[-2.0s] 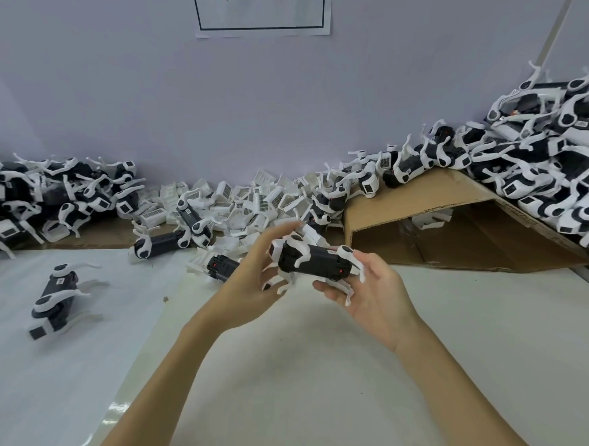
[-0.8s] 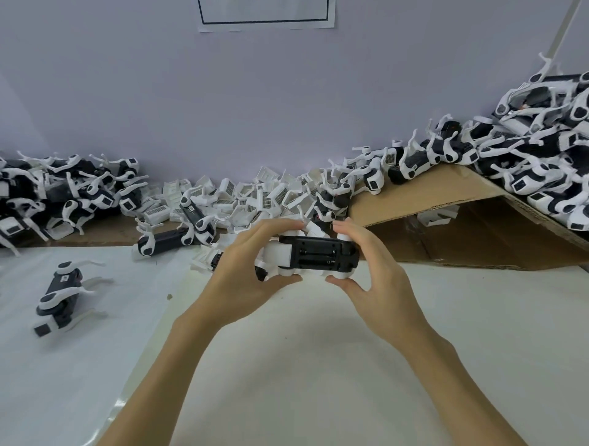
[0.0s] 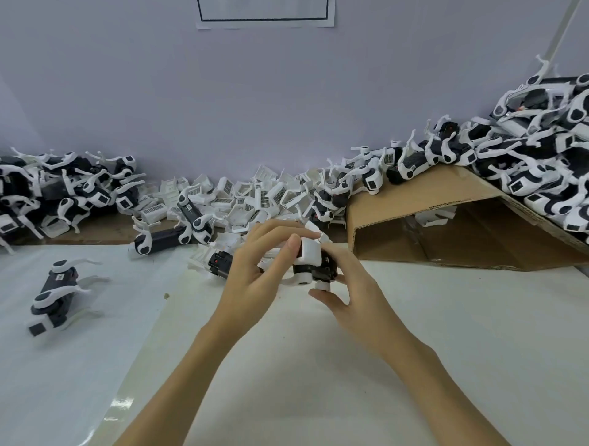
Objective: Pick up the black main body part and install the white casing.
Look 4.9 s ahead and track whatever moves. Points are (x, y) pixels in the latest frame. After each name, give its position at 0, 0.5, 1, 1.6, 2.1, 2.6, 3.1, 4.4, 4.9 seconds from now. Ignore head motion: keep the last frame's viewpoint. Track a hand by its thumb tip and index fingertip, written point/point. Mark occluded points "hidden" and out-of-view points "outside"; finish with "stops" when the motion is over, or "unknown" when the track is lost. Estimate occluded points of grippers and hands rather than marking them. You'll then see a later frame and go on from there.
black and white robot dog toy: (311, 262) (290, 277) (298, 281) (290, 265) (304, 253) (353, 254) (395, 241) (391, 238) (391, 238)
black and white robot dog toy: (225, 265) (225, 265) (225, 265) (225, 265) (225, 265) (225, 265) (248, 270) (310, 262) (312, 253)
left hand: (295, 237)/(315, 238) (276, 237)/(282, 256) (298, 246)/(299, 259) (268, 229)/(281, 243) (274, 222)/(283, 235) (242, 224)/(245, 227) (251, 255)/(250, 256) (297, 240)/(301, 257) (266, 223)/(292, 232)
right hand: (311, 290)/(314, 247) (311, 287)/(298, 262) (323, 280)/(306, 265) (311, 281)/(308, 239) (337, 269)/(335, 227) (378, 248)/(365, 270) (438, 259)/(442, 229) (334, 253)/(318, 278) (319, 285)/(330, 232)

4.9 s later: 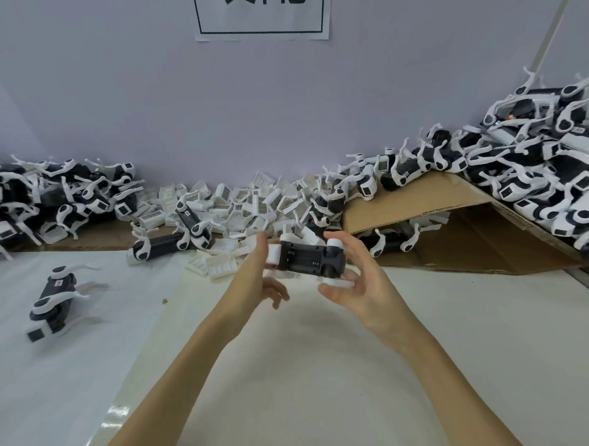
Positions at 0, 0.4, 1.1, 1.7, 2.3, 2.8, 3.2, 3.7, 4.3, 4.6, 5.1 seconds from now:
black and white robot dog toy: (306, 257) (303, 270) (313, 267) (320, 272) (306, 257) (292, 269) (259, 283) (244, 268) (255, 275) (267, 282) (278, 284)
white plastic casing: hidden hidden hidden hidden hidden hidden hidden hidden (322, 293) (319, 269) (311, 256)
left hand: (264, 229)/(289, 237) (283, 255)/(277, 237) (310, 280)/(306, 239) (290, 252)/(314, 235) (284, 244)/(288, 239) (248, 231)/(278, 240) (186, 221)/(240, 265) (208, 235)/(235, 258) (220, 242)/(243, 263) (234, 238)/(257, 265) (241, 237)/(268, 264)
right hand: (316, 290)/(326, 237) (323, 265)/(316, 264) (340, 254)/(299, 278) (337, 260)/(315, 263) (312, 299)/(329, 234) (302, 302)/(315, 250) (278, 315)/(293, 263) (299, 289)/(300, 263) (307, 303)/(317, 275) (323, 276)/(328, 253) (318, 265)/(316, 258)

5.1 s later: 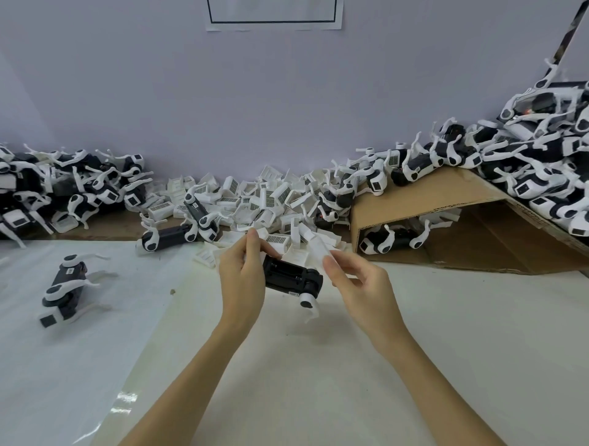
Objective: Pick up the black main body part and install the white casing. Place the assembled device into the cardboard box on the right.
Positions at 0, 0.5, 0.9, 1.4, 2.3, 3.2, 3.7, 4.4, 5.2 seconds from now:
black and white robot dog toy: (286, 277) (297, 283) (302, 281) (317, 275) (316, 276) (307, 273) (311, 269) outside hidden
white plastic casing: (319, 250) (295, 274) (301, 274) (323, 269) (324, 280) (313, 269) (313, 262) hidden hidden
left hand: (249, 229)/(276, 258) (257, 231)/(289, 247) (282, 232)/(294, 251) (313, 253)/(310, 254) (309, 286)/(311, 254) (304, 242)/(294, 261) (273, 224)/(288, 246) (249, 241)/(253, 252) (176, 244)/(150, 236)
right hand: (326, 260)/(324, 252) (302, 283)/(294, 250) (299, 294)/(297, 257) (311, 281)/(315, 249) (318, 286)/(321, 271) (307, 289)/(314, 255) (325, 286)/(323, 261) (314, 259)/(296, 273) (302, 268)/(285, 279)

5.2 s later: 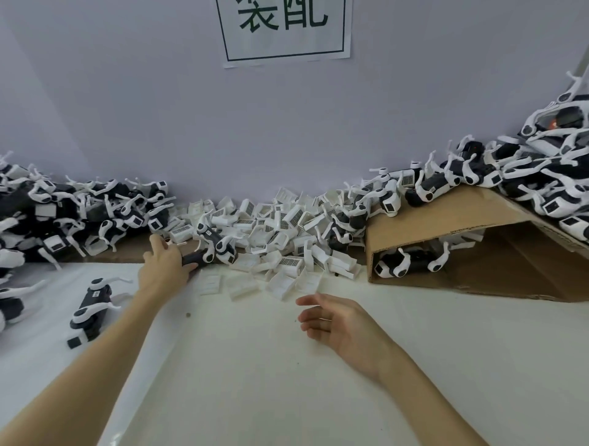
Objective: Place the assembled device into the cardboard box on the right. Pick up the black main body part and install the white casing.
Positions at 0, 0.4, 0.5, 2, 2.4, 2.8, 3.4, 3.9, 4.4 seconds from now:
black and white robot dog toy: (187, 259) (200, 229) (238, 241) (311, 293) (318, 293) (313, 297) (315, 294) (314, 302) (311, 304)
left hand: (193, 266)/(170, 259) (212, 235)/(194, 229) (249, 247)/(234, 236) (301, 295)/(292, 267) (285, 279)/(293, 263) (304, 286)/(304, 281) (308, 305)/(299, 268) (281, 280)/(300, 269) (281, 270)/(298, 285)
right hand: (313, 294)/(296, 304) (314, 293)/(296, 303) (321, 283)/(298, 297) (326, 284)/(326, 275) (356, 275)/(343, 275) (342, 283)/(330, 280) (334, 310)/(334, 260) (318, 312)/(318, 275) (325, 308)/(316, 276)

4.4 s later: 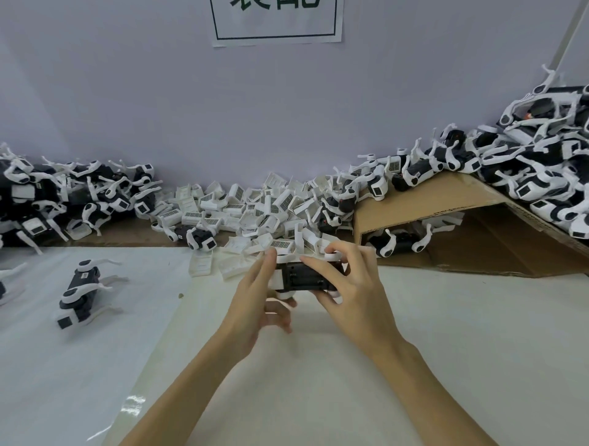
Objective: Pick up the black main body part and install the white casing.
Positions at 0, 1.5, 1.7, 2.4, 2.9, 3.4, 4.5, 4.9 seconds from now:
black and white robot dog toy: (306, 276) (318, 274) (315, 275) (300, 280) (270, 291) (272, 290) (286, 297) (284, 292)
white plastic casing: hidden hidden hidden hidden hidden (297, 267) (322, 258) (346, 257)
left hand: (275, 248)/(290, 263) (301, 283)/(303, 253) (302, 275)/(302, 241) (257, 242)/(287, 252) (226, 240)/(258, 269) (231, 246)/(261, 268) (247, 246)/(274, 270) (244, 247)/(272, 270)
right hand: (317, 285)/(309, 254) (341, 264)/(324, 259) (331, 265)/(312, 275) (304, 297)/(312, 249) (267, 326)/(278, 272) (318, 276)/(301, 253) (311, 266)/(322, 248) (349, 242)/(329, 255)

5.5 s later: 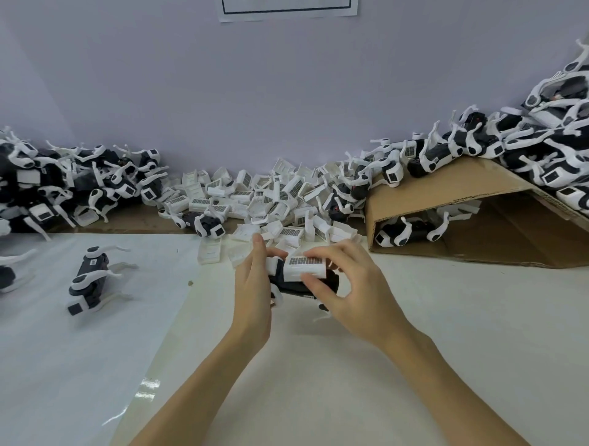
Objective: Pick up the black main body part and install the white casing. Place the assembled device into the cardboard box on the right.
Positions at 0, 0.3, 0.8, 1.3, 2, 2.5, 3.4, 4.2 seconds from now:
black and white robot dog toy: (302, 280) (306, 279) (306, 268) (309, 270) (316, 263) (360, 190) hidden hidden
black and white robot dog toy: (200, 223) (200, 223) (200, 223) (200, 223) (200, 223) (200, 223) (200, 223) (304, 224)
white plastic casing: (305, 269) (306, 271) (313, 265) (320, 272) (326, 265) (363, 192) hidden hidden
left hand: (254, 230)/(287, 258) (265, 235)/(289, 258) (303, 244)/(305, 251) (311, 258)/(306, 259) (316, 268)/(303, 249) (274, 237)/(277, 233) (239, 256)/(220, 241) (315, 236)/(298, 221)
right hand: (306, 275)/(308, 254) (303, 281)/(308, 259) (315, 282)/(309, 245) (306, 283)/(300, 259) (316, 275)/(318, 255) (353, 210)/(357, 206) (344, 263)/(332, 260) (347, 240)/(343, 234)

